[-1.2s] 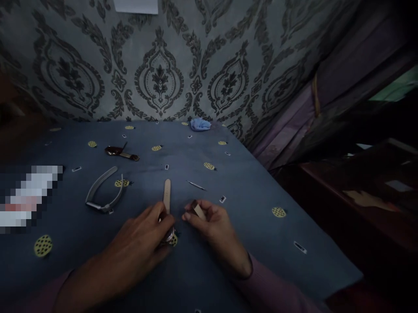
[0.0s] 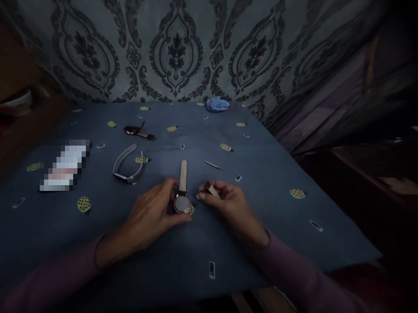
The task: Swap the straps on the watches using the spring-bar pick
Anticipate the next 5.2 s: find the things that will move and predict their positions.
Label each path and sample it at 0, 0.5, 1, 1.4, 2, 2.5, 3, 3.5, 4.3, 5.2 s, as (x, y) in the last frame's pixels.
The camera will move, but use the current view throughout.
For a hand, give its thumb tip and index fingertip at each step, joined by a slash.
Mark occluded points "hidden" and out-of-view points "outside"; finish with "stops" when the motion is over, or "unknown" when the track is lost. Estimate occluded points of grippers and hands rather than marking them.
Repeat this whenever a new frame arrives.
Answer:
round watch with one beige-lined strap: (182, 202) (182, 211) (184, 219) (188, 219) (185, 217) (179, 215) (179, 214) (179, 213) (183, 207) (181, 214)
detached brown and beige strap piece: (212, 190) (226, 209) (215, 221) (220, 220) (198, 232) (194, 230) (190, 229) (202, 217) (205, 215) (198, 220)
left hand: (188, 215)/(179, 196) (172, 202)/(177, 207) (198, 220)/(204, 224) (192, 218)/(190, 227) (190, 213)/(185, 221) (187, 214)/(179, 220) (189, 210)/(182, 218) (176, 195)/(175, 207) (181, 213)/(178, 207) (175, 218)/(180, 215)
right hand: (193, 195)/(200, 189) (208, 208)/(212, 193) (195, 230)/(202, 197) (199, 224)/(201, 200) (197, 219)/(193, 215) (191, 217)/(187, 213) (188, 217)/(185, 209) (197, 206)/(198, 200) (200, 209)/(202, 208) (192, 220)/(195, 220)

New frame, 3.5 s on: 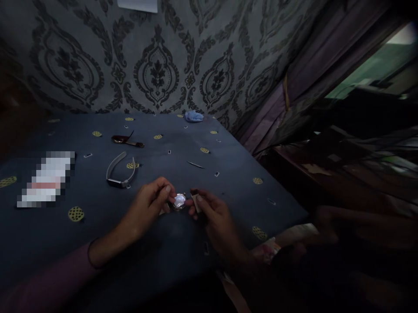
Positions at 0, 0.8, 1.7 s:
left hand: (175, 185)/(174, 198) (177, 206)/(174, 202) (173, 210)/(177, 208)
right hand: (193, 193)/(191, 191) (194, 196)/(195, 198) (188, 208)/(190, 209)

